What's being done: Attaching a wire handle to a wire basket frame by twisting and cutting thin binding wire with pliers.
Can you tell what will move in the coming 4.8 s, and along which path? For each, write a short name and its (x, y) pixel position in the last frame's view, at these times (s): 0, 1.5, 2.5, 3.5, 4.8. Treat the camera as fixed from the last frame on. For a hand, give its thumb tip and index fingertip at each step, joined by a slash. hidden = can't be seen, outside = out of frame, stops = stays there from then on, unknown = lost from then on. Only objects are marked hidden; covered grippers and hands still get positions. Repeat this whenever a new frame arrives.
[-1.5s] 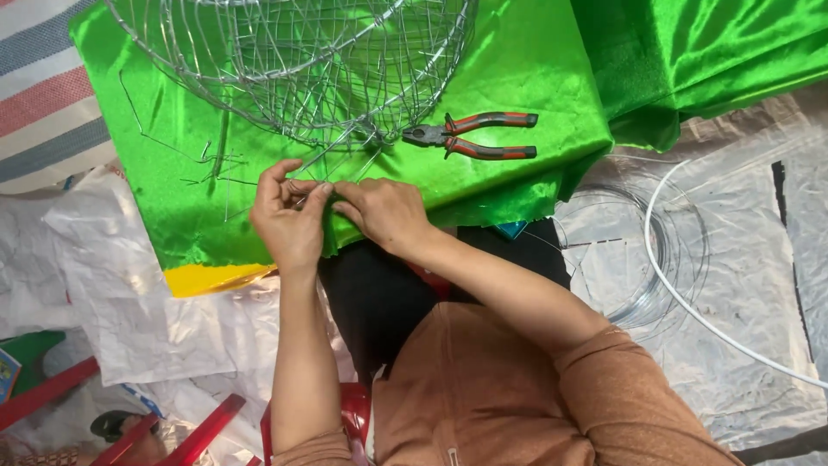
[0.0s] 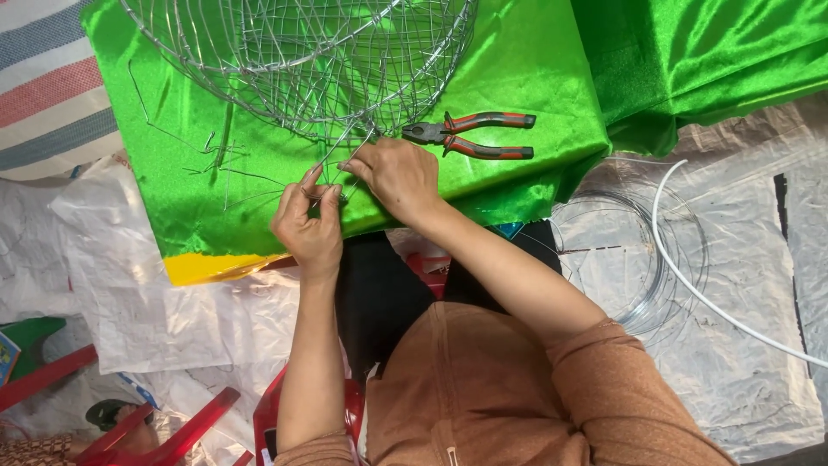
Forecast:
bent wire handle: (336, 158) (367, 165) (365, 163) (346, 170) (371, 155)
left hand: (337, 183)/(318, 165) (355, 187)/(351, 175) (347, 189)/(350, 180) (339, 177)/(350, 175) (348, 180)/(354, 171)
right hand: (348, 160)/(358, 167) (389, 214)/(387, 215) (372, 208)/(371, 205) (318, 198)/(330, 187) (347, 194)/(350, 178)

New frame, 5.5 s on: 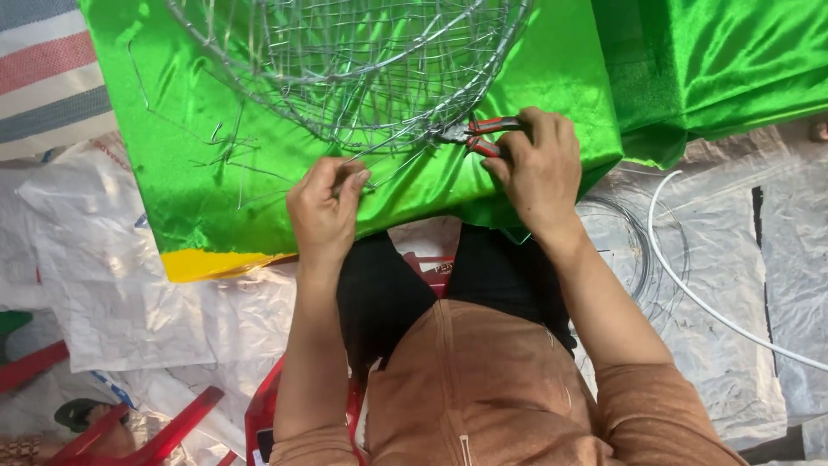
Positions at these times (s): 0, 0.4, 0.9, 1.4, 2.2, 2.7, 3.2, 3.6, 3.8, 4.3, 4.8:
red and black pliers: (481, 136) (486, 135) (498, 129) (498, 129) (507, 138) (445, 230) (387, 221) (383, 219) (382, 216) (387, 224) (389, 225)
round wire basket: (352, 58) (349, 18) outside outside outside outside outside stops
bent wire handle: (395, 158) (394, 161) (378, 152) (386, 149) (393, 151) (396, 148) (397, 145) (393, 146) stops
left hand: (361, 170)/(359, 169) (358, 164)/(355, 160) (358, 163)/(360, 165) (364, 165)/(367, 157) (352, 156)/(352, 153) (349, 151)/(352, 154) (349, 151)/(356, 150) (347, 156)/(355, 161) (346, 153)/(355, 161) (351, 158)/(355, 173) (353, 158)/(355, 173)
right hand: (486, 162)/(503, 147) (494, 159)/(512, 144) (368, 197)/(366, 155) (370, 190)/(372, 157) (508, 153)/(540, 154) (444, 278)/(445, 281) (394, 271)/(364, 252) (395, 267)/(363, 249) (393, 269)/(365, 248) (404, 270)/(395, 257) (401, 273)/(400, 262)

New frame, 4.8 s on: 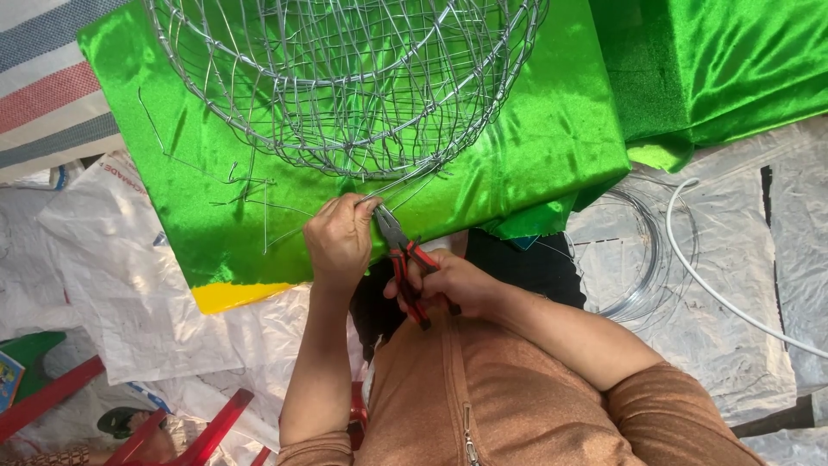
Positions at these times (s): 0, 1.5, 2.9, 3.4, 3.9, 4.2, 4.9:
red and black pliers: (408, 256) (413, 256) (507, 199) (522, 162) stops
round wire basket: (347, 67) (348, 58) (354, 46) (360, 44) (350, 36) (344, 32) (358, 38)
left hand: (369, 198)/(371, 209) (367, 201)/(370, 206) (353, 190)/(354, 188) (359, 198)/(360, 197) (373, 209)/(377, 202) (369, 224)/(366, 208) (372, 211)/(381, 209)
right hand: (420, 298)/(419, 289) (432, 300)/(417, 284) (503, 232)/(517, 221) (470, 231)/(465, 221) (398, 209)/(391, 210) (393, 210)/(390, 213) (390, 201)/(387, 201)

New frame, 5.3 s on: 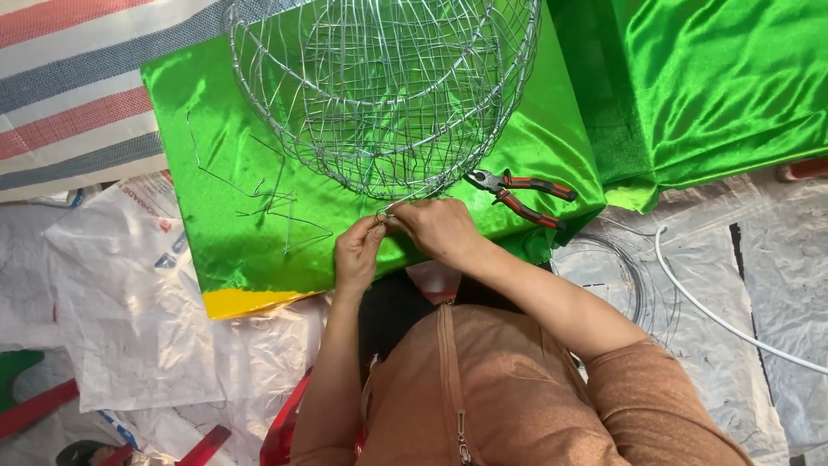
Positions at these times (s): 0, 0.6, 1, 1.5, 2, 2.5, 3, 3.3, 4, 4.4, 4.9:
round wire basket: (384, 78) (380, 79) (375, 74) (374, 68) (382, 83) (404, 82) (409, 98) (397, 94) (393, 71) (393, 65) (394, 76)
bent wire handle: (411, 198) (419, 201) (415, 201) (415, 201) (393, 196) (418, 180) (427, 180) (425, 166) (429, 137) stops
left hand: (381, 225)/(389, 220) (409, 221)/(395, 210) (388, 212)/(386, 197) (377, 215)/(375, 202) (358, 191)/(351, 182) (382, 172)/(373, 169) (395, 177)/(388, 172) (387, 161)/(381, 154) (377, 133)/(379, 118) (374, 146)/(372, 129) (382, 152)/(377, 141)
right hand: (394, 221)/(401, 220) (398, 224)/(400, 221) (391, 223)/(391, 213) (395, 220)/(387, 212) (403, 227)/(400, 215) (407, 212)/(398, 202) (406, 198)/(402, 195) (406, 187)/(401, 183) (413, 170)/(411, 176) stops

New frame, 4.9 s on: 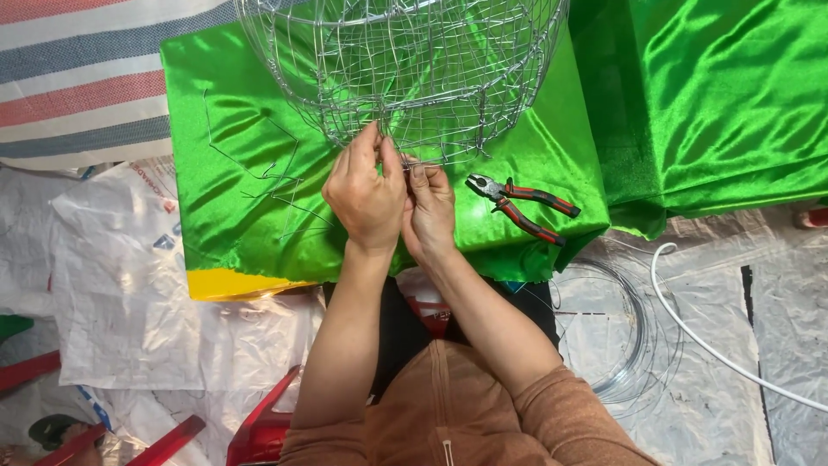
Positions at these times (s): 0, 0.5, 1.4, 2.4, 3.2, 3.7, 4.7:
round wire basket: (404, 62) (404, 60) (400, 65) (395, 78) (403, 106) (415, 117) (405, 131)
bent wire handle: (437, 129) (441, 128) (434, 137) (412, 148) (412, 167) (412, 175) (392, 196)
left hand: (383, 137)/(378, 125) (383, 140)/(383, 116) (380, 131)/(377, 115) (379, 131)/(382, 116) (385, 164)/(381, 153) (393, 173)/(388, 163) (377, 197)/(377, 184)
right hand: (418, 165)/(414, 170) (419, 163)/(414, 170) (480, 79)/(474, 80) (408, 104)/(411, 97) (393, 138)/(407, 160) (409, 162)/(406, 161) (402, 176)/(396, 182)

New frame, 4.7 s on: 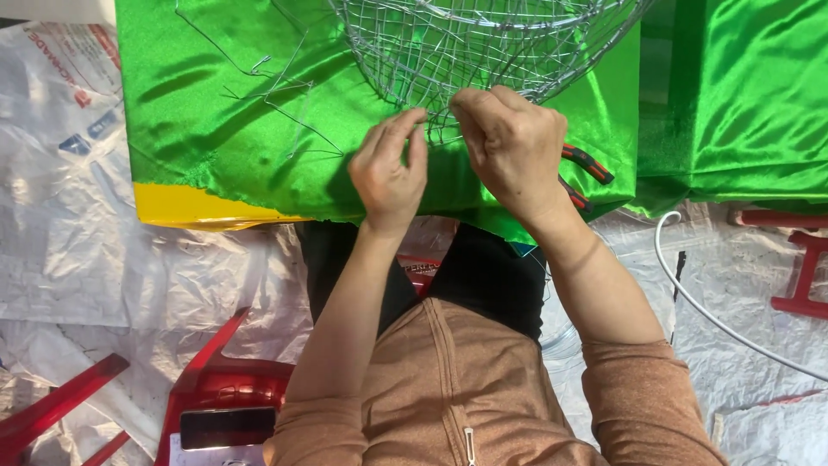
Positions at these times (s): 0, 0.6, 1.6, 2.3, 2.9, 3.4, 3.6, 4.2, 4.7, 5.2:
round wire basket: (479, 44) (471, 47) (461, 53) (456, 49) (451, 50) (447, 51) (447, 49) (456, 56) (443, 58) (442, 52)
bent wire handle: (441, 127) (451, 144) (442, 147) (470, 131) (482, 122) (486, 114) (485, 120) (443, 125) (428, 126) (447, 124)
left hand: (416, 126)/(423, 108) (439, 154)/(444, 147) (425, 149)/(432, 142) (430, 124)/(438, 129) (459, 117)/(456, 140) (464, 99)/(439, 138) (469, 109)/(449, 143) (407, 114)/(413, 104) (407, 109)/(410, 114) (412, 116)/(404, 116)
right hand: (465, 103)/(455, 109) (461, 128)/(452, 129) (453, 123)/(447, 133) (454, 176)/(454, 171) (429, 146)/(436, 176) (438, 150)/(436, 174) (434, 151)/(439, 172) (470, 100)/(477, 87) (444, 99)/(444, 93) (492, 105)/(512, 109)

